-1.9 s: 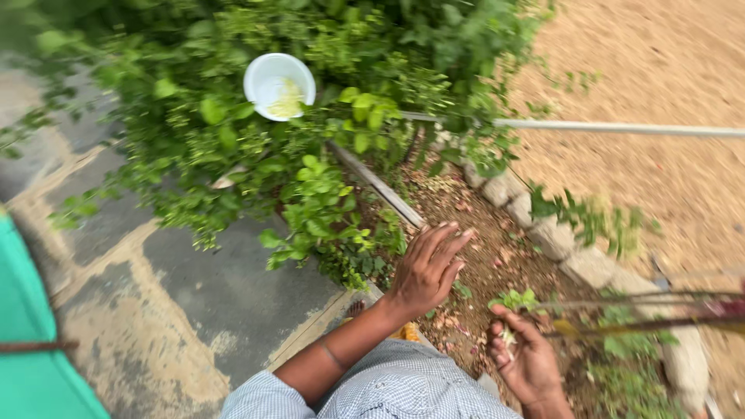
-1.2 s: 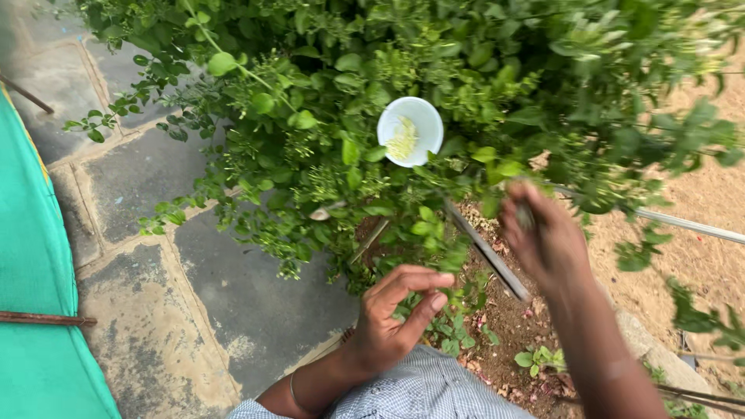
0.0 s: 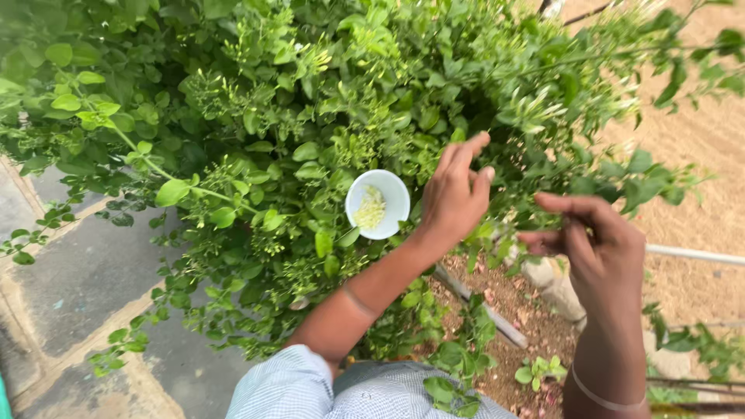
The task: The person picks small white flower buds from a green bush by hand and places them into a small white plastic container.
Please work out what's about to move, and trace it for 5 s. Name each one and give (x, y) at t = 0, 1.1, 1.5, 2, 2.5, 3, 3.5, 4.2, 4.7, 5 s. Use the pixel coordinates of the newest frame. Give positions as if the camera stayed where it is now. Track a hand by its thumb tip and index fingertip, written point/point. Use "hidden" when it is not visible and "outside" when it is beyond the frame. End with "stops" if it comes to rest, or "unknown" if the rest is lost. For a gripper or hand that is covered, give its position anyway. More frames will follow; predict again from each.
small bunch of white flower buds: hidden hidden hidden (506, 257) (494, 249) (491, 246) (492, 249) (490, 247) hidden hidden
thin jasmine sprig with buds: hidden (503, 186) (494, 193) (490, 200) (493, 200) (497, 201) stops
left hand: (491, 171)/(491, 139) (492, 187)/(505, 166) (485, 193)/(497, 173) (484, 194)/(495, 176) (480, 196)/(494, 173) (480, 196)/(496, 176) (478, 200)/(497, 178) (478, 201)/(498, 179) (480, 199)/(502, 177) (483, 198)/(502, 177)
right hand: (575, 213)/(552, 202) (531, 228)/(543, 201) (499, 207)/(512, 192) (523, 253)/(515, 245) (499, 217)/(484, 222) (517, 213)/(479, 224) (496, 222)/(481, 224) (488, 222)/(479, 226) (502, 231)/(509, 223) (499, 219)/(513, 208)

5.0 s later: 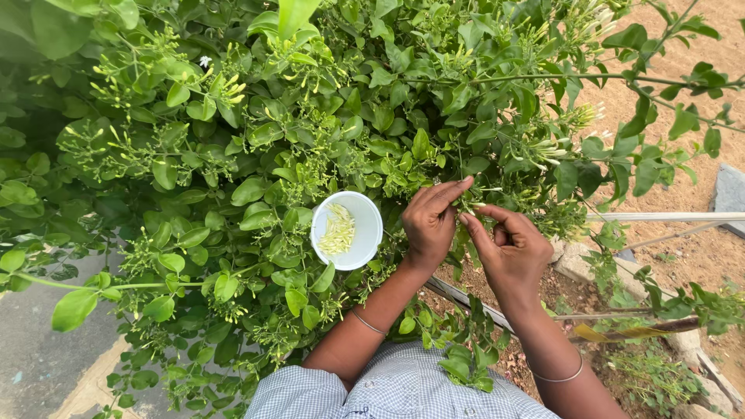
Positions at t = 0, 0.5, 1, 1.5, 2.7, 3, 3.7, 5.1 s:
thin jasmine sprig with buds: (468, 201) (469, 202) (466, 203) (465, 205) (449, 197) hidden hidden hidden
jasmine sprig with dense bud cluster: (546, 152) (546, 152) (546, 152) (546, 152) (546, 152) (546, 152) (474, 184) (471, 199)
left hand: (450, 198)/(467, 176) (452, 199)/(469, 177) (454, 201)/(469, 178) (444, 203)/(464, 177) (434, 201)/(446, 173) (456, 193)/(471, 175) (454, 169)/(455, 137) (444, 192)/(467, 175)
right hand: (470, 221)/(483, 207) (472, 221)/(484, 209) (474, 227)/(478, 219) (476, 228)/(484, 207) (473, 227)/(473, 224) (560, 201)/(543, 216) (476, 160)/(469, 147) (488, 203)/(456, 218)

